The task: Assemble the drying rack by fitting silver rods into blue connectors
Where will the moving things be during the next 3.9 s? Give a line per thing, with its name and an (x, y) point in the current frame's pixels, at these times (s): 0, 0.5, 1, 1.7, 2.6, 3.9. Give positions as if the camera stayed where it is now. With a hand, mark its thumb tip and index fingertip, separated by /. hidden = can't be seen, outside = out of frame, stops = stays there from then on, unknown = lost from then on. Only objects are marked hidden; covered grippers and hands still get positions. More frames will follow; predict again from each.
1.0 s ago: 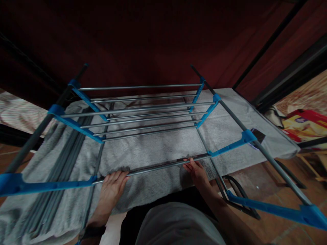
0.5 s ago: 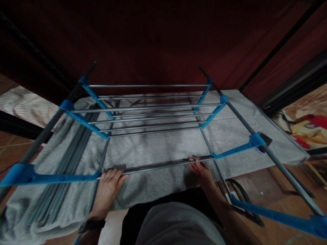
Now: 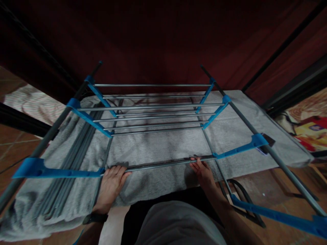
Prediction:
left hand: (129, 174)/(126, 171) (128, 174)/(126, 169) (128, 174)/(127, 171) (128, 173)/(127, 171) (127, 174)/(127, 169) (95, 170)/(93, 168)
right hand: (198, 158)/(197, 160) (197, 160)/(197, 159) (196, 160)/(196, 160) (191, 162)/(193, 161) (192, 162)/(194, 162) (220, 153)/(221, 150)

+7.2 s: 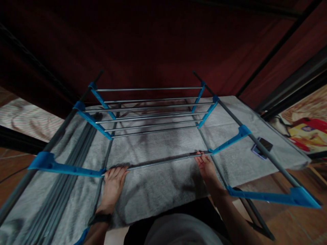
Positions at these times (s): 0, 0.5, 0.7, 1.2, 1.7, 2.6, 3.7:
left hand: (127, 173)/(129, 168) (128, 173)/(129, 168) (128, 174)/(130, 167) (134, 171)/(132, 168) (135, 168)/(132, 166) (128, 180)/(129, 171) (60, 232)/(60, 218)
right hand: (202, 154)/(203, 154) (202, 154)/(203, 155) (202, 155)/(202, 155) (193, 150)/(195, 154) (193, 149)/(197, 158) (193, 155)/(194, 152) (190, 155)/(192, 152)

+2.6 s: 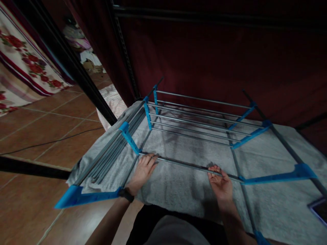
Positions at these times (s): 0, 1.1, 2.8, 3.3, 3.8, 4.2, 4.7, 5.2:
silver rod: hidden hidden hidden hidden (183, 189) (180, 177) (182, 174) (182, 167)
left hand: (156, 165)/(158, 158) (106, 178)/(108, 168) unknown
right hand: (219, 172)/(221, 169) (216, 170)/(219, 168) (216, 169)/(218, 167) (213, 176)/(213, 176) (227, 189)/(230, 181) (230, 182)/(228, 183) (229, 180)/(226, 180) (237, 178)/(236, 177)

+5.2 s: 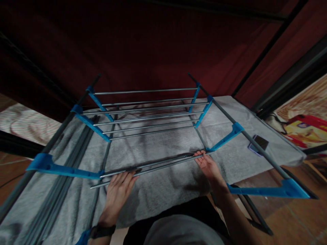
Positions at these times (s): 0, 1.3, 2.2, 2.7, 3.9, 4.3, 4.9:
left hand: (136, 178)/(136, 173) (133, 172)/(132, 170) (133, 170)/(133, 170) (134, 171)/(136, 169) (134, 174)/(133, 170) stops

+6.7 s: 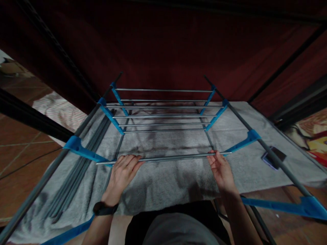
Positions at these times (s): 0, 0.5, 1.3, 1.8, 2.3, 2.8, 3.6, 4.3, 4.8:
silver rod: (167, 158) (168, 157) (174, 153) (178, 150) (177, 151) (175, 147) (168, 146) stops
left hand: (141, 164)/(141, 160) (140, 163)/(141, 158) (141, 162)/(142, 156) (142, 161)/(143, 156) (140, 159)/(141, 154) (137, 156)/(140, 149) (137, 151)/(140, 146) (136, 150)/(137, 145) (135, 150)/(137, 144)
right hand: (216, 152)/(217, 154) (219, 150)/(219, 150) (225, 144)/(226, 147) (232, 140)/(233, 141) (233, 141)/(234, 140) (236, 141)/(236, 140) (234, 143)/(233, 140) (230, 143)/(228, 141) (230, 144)/(229, 144)

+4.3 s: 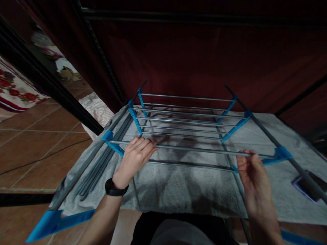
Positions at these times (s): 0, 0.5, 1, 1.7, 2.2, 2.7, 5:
silver rod: (185, 149) (185, 149) (186, 148) (192, 147) (191, 148) (190, 147) (182, 148)
right hand: (254, 157)/(251, 154) (253, 158)/(252, 158) (255, 157)/(252, 155) (255, 153)/(256, 156) (261, 157)/(256, 160) (268, 158)/(274, 155) (260, 158)/(269, 157)

